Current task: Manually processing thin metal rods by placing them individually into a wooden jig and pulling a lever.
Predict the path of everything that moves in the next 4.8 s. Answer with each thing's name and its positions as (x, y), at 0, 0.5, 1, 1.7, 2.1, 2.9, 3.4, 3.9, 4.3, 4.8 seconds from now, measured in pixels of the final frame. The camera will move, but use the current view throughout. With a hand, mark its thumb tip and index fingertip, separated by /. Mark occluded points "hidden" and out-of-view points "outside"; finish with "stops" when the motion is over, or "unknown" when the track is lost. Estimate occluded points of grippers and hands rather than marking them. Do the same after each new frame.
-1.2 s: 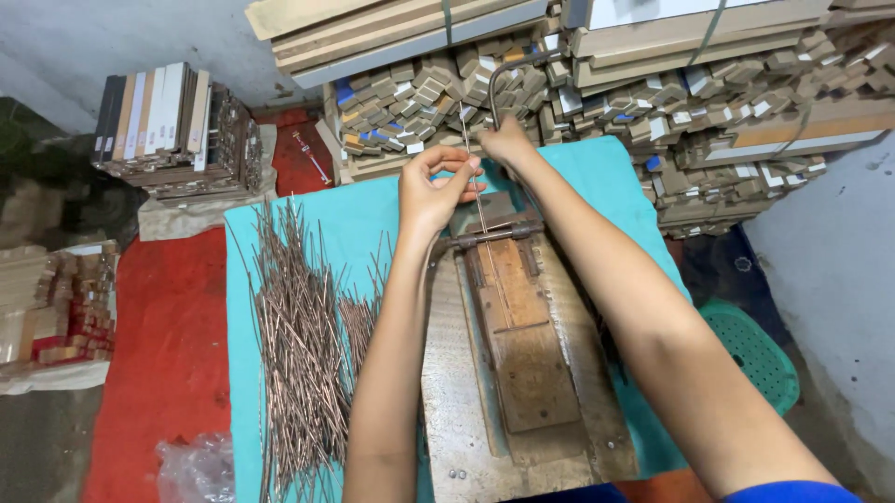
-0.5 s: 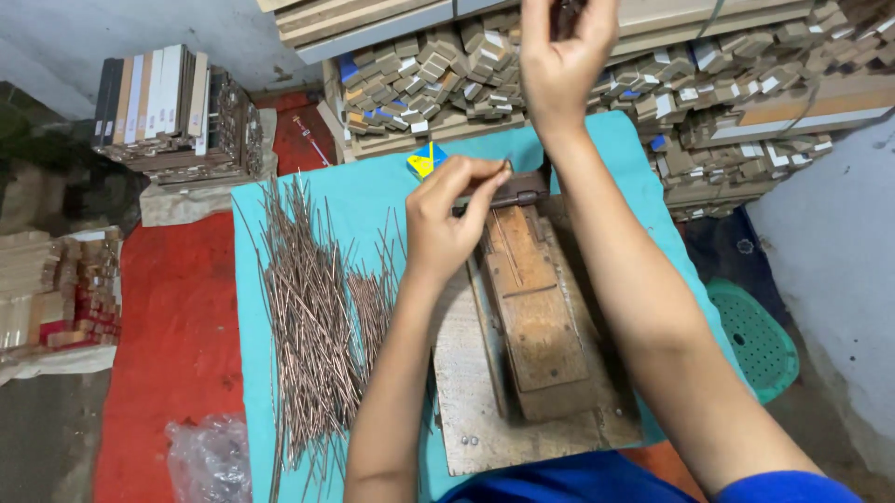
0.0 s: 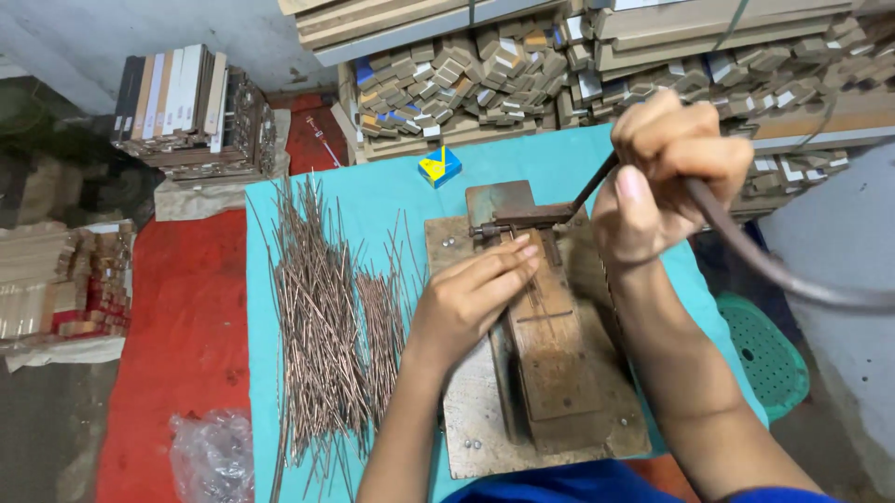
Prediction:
bent metal lever handle: (668, 165) (651, 344) (641, 197) (525, 90) (507, 146) stops
thin copper rod: (520, 258) (512, 259) (506, 256) (511, 246) (513, 244) (511, 226) (653, 75) (631, 237) (598, 239) (599, 230)
left hand: (526, 282)/(537, 264) (522, 309)/(529, 307) (522, 310)/(525, 304) (512, 298)/(517, 298) (517, 295)/(520, 294) (512, 271)/(512, 270) (469, 292)/(476, 264) (431, 320)/(426, 284) (423, 324)/(406, 281) (428, 342)/(400, 293)
right hand: (632, 172)/(663, 174) (624, 371)/(624, 372) (615, 196)/(624, 237) (499, 67)/(504, 66) (501, 153)/(495, 128) (501, 199)/(494, 192) (703, 55)/(712, 47) (638, 213)/(635, 215) (606, 232)/(599, 222) (604, 228)/(600, 223)

